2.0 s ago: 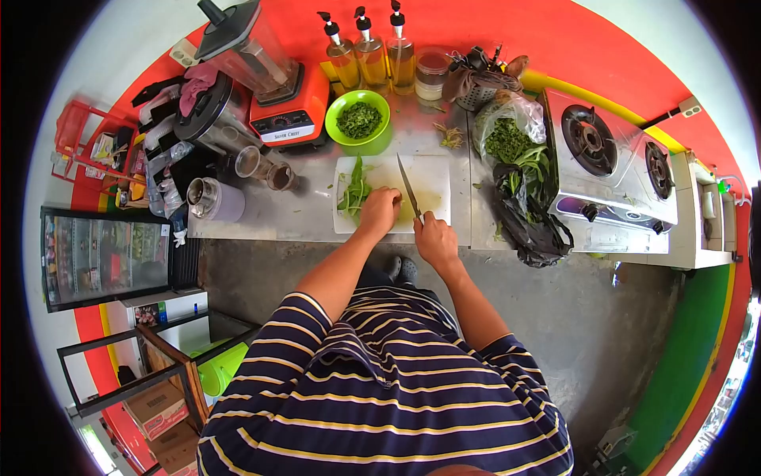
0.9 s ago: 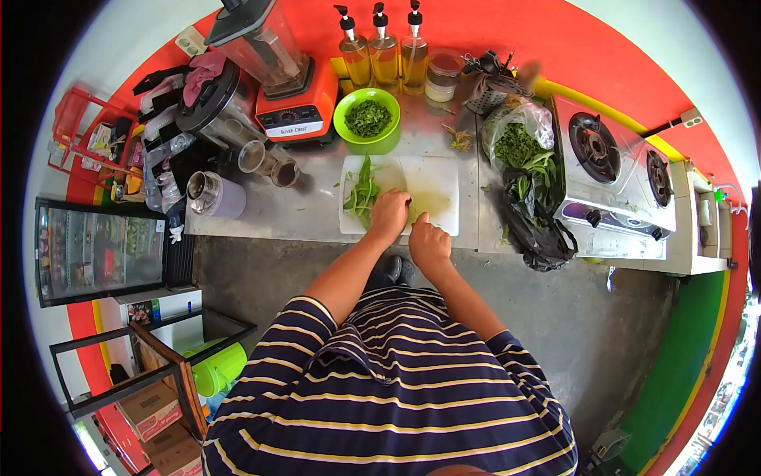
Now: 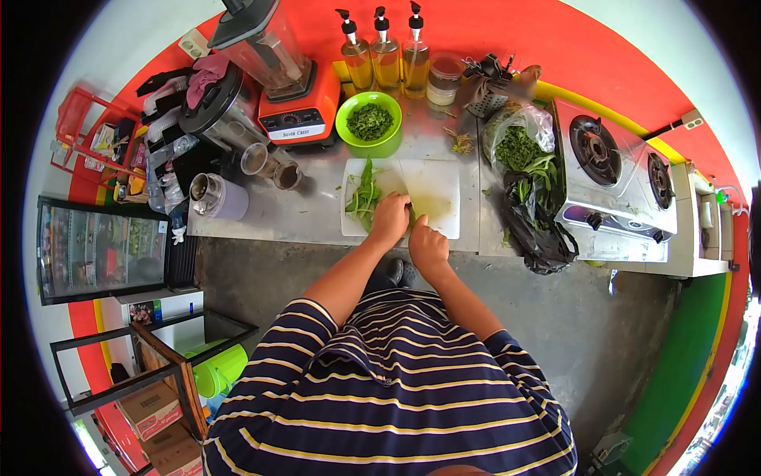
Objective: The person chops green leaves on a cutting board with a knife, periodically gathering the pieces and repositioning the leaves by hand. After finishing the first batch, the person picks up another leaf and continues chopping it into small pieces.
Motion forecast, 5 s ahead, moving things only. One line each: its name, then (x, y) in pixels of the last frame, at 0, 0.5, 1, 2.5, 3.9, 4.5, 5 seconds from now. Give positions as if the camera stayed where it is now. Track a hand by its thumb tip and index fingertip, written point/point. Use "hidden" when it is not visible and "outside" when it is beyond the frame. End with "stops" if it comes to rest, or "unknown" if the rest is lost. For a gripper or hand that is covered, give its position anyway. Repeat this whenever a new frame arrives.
green leaf stem: (409, 208) (409, 207) (407, 208) (404, 210) (398, 218) stops
left hand: (406, 203)/(410, 200) (404, 203)/(407, 201) (403, 204)/(405, 203) (400, 207)/(403, 205) (392, 218)/(396, 216) (387, 223)/(392, 221) (387, 223)/(393, 221)
right hand: (418, 227)/(424, 226) (418, 224)/(422, 221) (416, 232)/(422, 228) (411, 231)/(417, 227) (404, 233)/(418, 230) stops

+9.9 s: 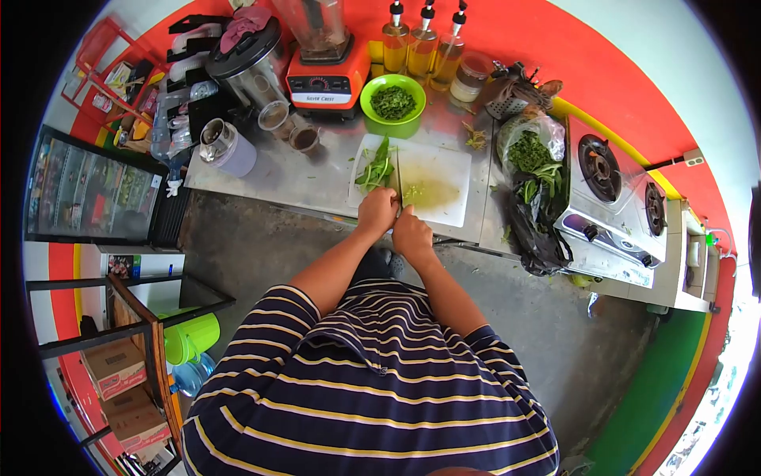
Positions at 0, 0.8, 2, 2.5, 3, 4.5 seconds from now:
kitchen knife: (401, 188) (421, 194) (444, 201) (447, 199) (439, 195) (432, 187)
green leaf stem: hidden (387, 178) (370, 158) (412, 183) (430, 193) (429, 197)
left hand: (395, 199)/(395, 196) (385, 177)/(390, 171) (378, 172)/(375, 168) (408, 192)/(411, 181) (422, 197)/(432, 187) (420, 195)/(425, 195)
right hand: (400, 221)/(409, 216) (419, 219)/(431, 218) (448, 230)/(458, 229) (449, 232)/(459, 236) (442, 220)/(452, 224) (433, 214)/(439, 213)

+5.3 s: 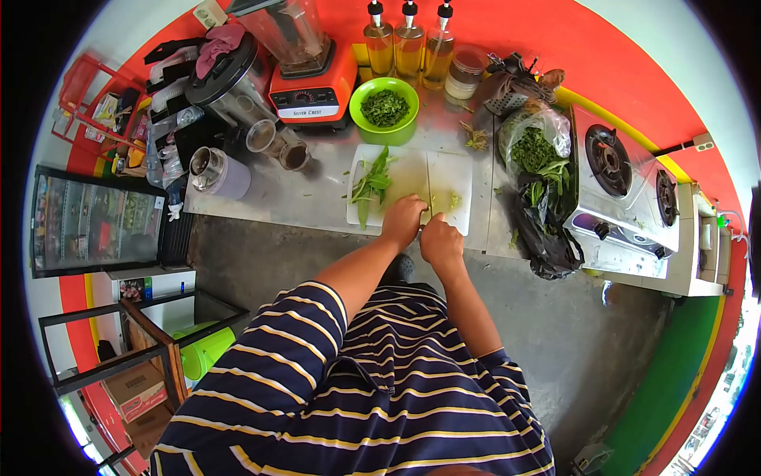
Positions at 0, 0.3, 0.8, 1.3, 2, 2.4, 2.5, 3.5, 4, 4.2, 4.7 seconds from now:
left hand: (420, 208)/(424, 208) (419, 207)/(423, 207) (419, 208)/(422, 207) (418, 210)/(419, 206) (406, 220)/(418, 209) (406, 218)/(417, 210) (407, 219)/(418, 212) (407, 214)/(411, 211) (406, 214)/(408, 216) (408, 215)/(408, 215) (422, 202)/(424, 202)

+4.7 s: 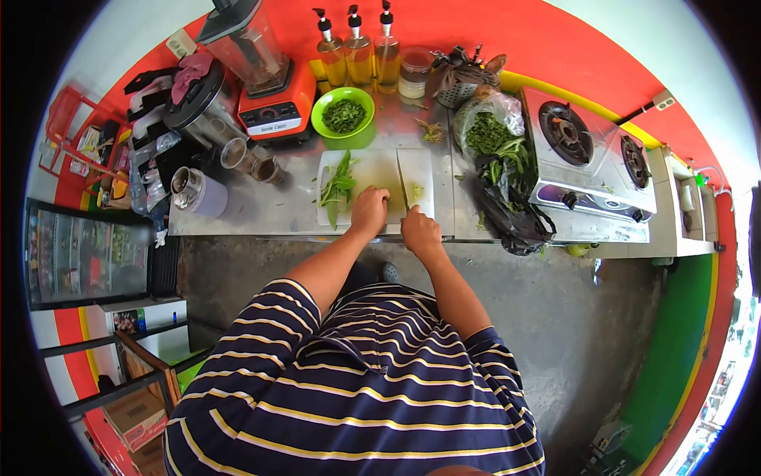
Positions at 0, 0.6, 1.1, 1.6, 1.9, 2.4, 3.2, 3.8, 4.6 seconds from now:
left hand: (385, 196)/(387, 196) (392, 201)/(395, 199) (387, 201)/(393, 200) (388, 199)/(390, 199) (389, 198)/(390, 196) (385, 202)/(388, 200) (385, 202)/(384, 200) (384, 201)/(385, 198) (323, 204)/(316, 195)
right hand: (402, 217)/(415, 216) (401, 216)/(409, 216) (400, 223)/(409, 217) (400, 230)/(413, 211) (396, 235)/(408, 224) (397, 232)/(410, 214) (394, 229)/(404, 214) (393, 231)/(405, 219) (408, 225)/(419, 216)

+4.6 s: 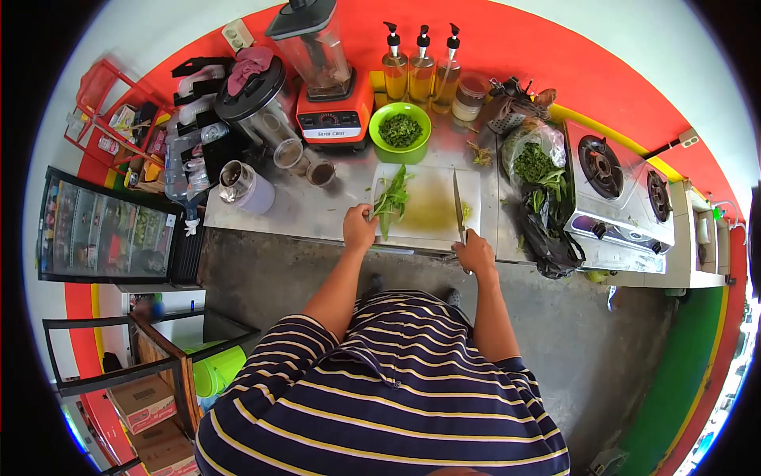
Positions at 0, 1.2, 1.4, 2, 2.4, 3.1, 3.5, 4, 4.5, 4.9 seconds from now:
kitchen knife: (459, 211) (453, 209) (451, 209) (447, 208) (446, 205) (446, 207) (443, 206) stops
green leaf stem: (373, 211) (440, 225) (441, 222) (438, 222) (438, 220) (437, 221) (436, 222) stops
left hand: (375, 215)/(369, 205) (431, 224)/(435, 221) (430, 226)/(438, 219) (429, 224)/(438, 217) (430, 225)/(439, 217) (429, 226)/(437, 218) (430, 225)/(436, 217) (430, 225)/(434, 219) stops

